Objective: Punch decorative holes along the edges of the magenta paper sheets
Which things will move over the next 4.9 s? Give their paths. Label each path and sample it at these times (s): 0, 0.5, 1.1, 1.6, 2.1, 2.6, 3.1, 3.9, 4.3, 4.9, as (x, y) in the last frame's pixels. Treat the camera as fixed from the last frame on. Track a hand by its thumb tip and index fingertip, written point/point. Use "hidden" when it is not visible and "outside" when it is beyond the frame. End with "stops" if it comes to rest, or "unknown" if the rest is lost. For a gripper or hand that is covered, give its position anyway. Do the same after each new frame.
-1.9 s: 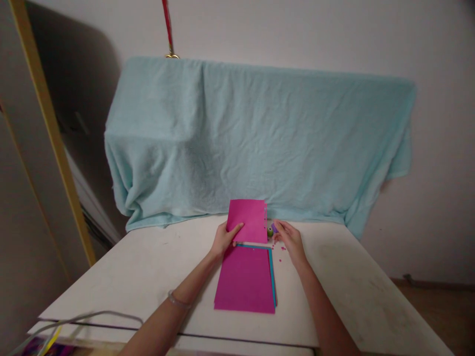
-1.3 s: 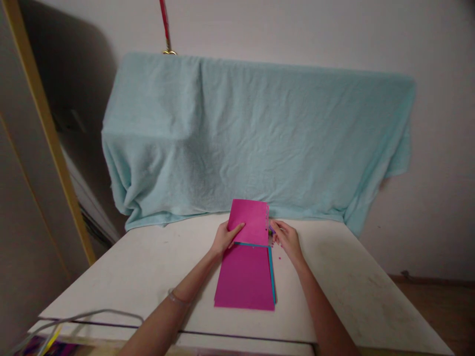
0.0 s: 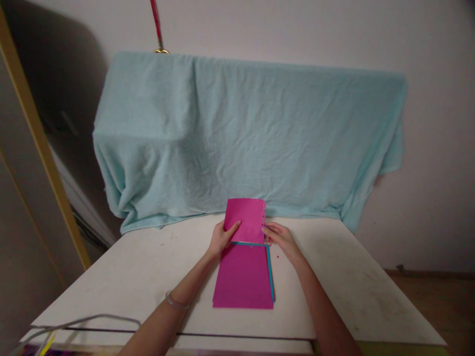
right hand: (264, 229)/(262, 227) (264, 233)/(264, 229) (262, 236)/(262, 230) (262, 236)/(261, 230) (263, 235)/(261, 230) (262, 235)/(262, 230) (261, 235)/(261, 230) (261, 230)/(260, 228) (278, 219)/(272, 223) (275, 219)/(266, 227)

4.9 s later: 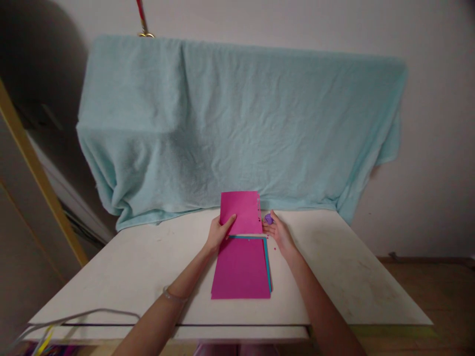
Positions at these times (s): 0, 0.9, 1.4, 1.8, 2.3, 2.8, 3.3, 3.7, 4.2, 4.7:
right hand: (271, 212)/(263, 221) (278, 211)/(272, 217) (270, 214)/(267, 219) (266, 215)/(264, 220) (265, 216)/(263, 220) (265, 216)/(262, 219) (261, 219)/(260, 223) (257, 224)/(257, 226) stops

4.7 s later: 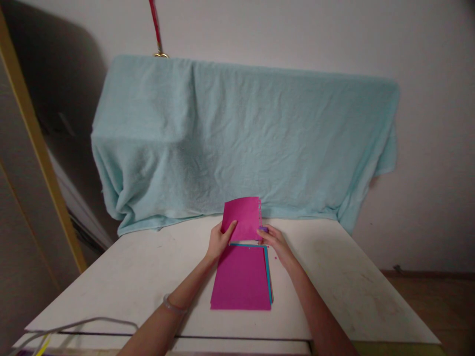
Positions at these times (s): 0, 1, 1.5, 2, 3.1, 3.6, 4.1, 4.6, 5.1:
right hand: (259, 231)/(259, 231) (257, 233)/(258, 233) (255, 233)/(256, 233) (256, 232)/(256, 233) (255, 234)/(255, 234) (257, 232)/(257, 234) (258, 231)/(257, 233) (274, 220)/(269, 227) (273, 221)/(266, 227)

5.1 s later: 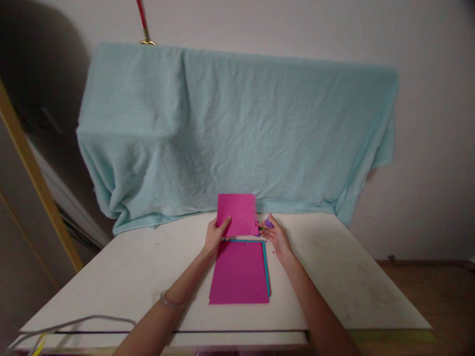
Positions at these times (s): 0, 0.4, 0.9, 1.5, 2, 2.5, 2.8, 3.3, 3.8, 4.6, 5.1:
magenta paper sheet with punched edge: (237, 215) (237, 215) (238, 215) (242, 214) (243, 210) (238, 213) (227, 216) (228, 216) (229, 215) (227, 213) (231, 212)
small purple craft punch: (269, 223) (272, 223) (274, 222) (270, 224) (273, 223) (268, 222) (262, 224) (263, 224) (255, 227) (259, 226) (272, 221)
left hand: (231, 219)/(231, 219) (231, 219)/(231, 219) (231, 219)/(232, 218) (226, 217)/(232, 216) (239, 226)/(242, 232) (244, 235)/(242, 241) (242, 240)/(244, 234) unknown
right hand: (271, 216)/(264, 222) (274, 215)/(266, 225) (276, 215)/(268, 223) (272, 217)/(267, 225) (277, 218)/(272, 221) (272, 217)/(268, 222) (266, 218)/(260, 223) (265, 218)/(258, 223) (258, 222)/(255, 224) (262, 222)/(259, 227) (277, 216)/(275, 221)

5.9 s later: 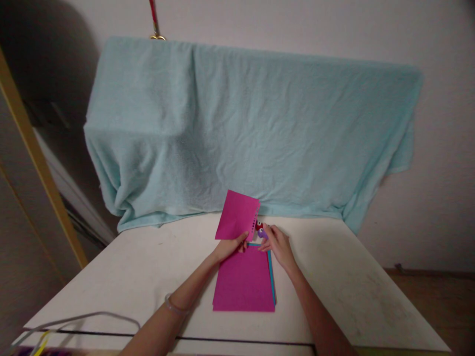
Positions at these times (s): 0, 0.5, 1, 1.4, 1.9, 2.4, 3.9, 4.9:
small purple craft punch: (266, 233) (265, 233) (283, 225) (278, 226) (274, 231) (274, 230) (260, 233) (258, 236)
right hand: (266, 227)/(264, 234) (267, 226)/(265, 234) (287, 218)/(281, 226) (283, 220)/(278, 227) (277, 224)/(274, 232) (276, 224)/(274, 230) (262, 228)/(260, 235) (259, 232)/(257, 236)

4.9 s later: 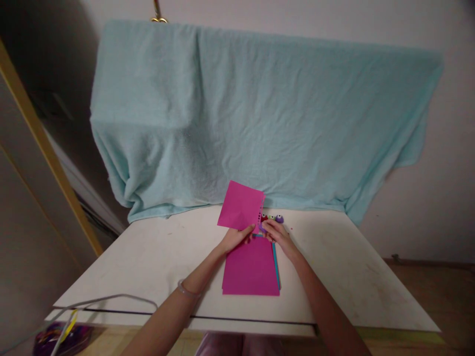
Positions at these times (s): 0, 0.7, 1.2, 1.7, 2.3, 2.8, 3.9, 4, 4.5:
magenta paper sheet with punched edge: (241, 207) (246, 209) (249, 208) (247, 204) (247, 205) (249, 209) (258, 221) (250, 217) (246, 206)
left hand: (253, 224)/(252, 240) (253, 223)/(253, 240) (254, 224)/(250, 238) (255, 223)/(251, 238) (254, 223)/(255, 230) (254, 227)/(255, 228) (251, 223)/(254, 243) (247, 218)/(254, 243) (250, 221)/(249, 242)
right hand: (264, 224)/(262, 228) (260, 229)/(260, 231) stops

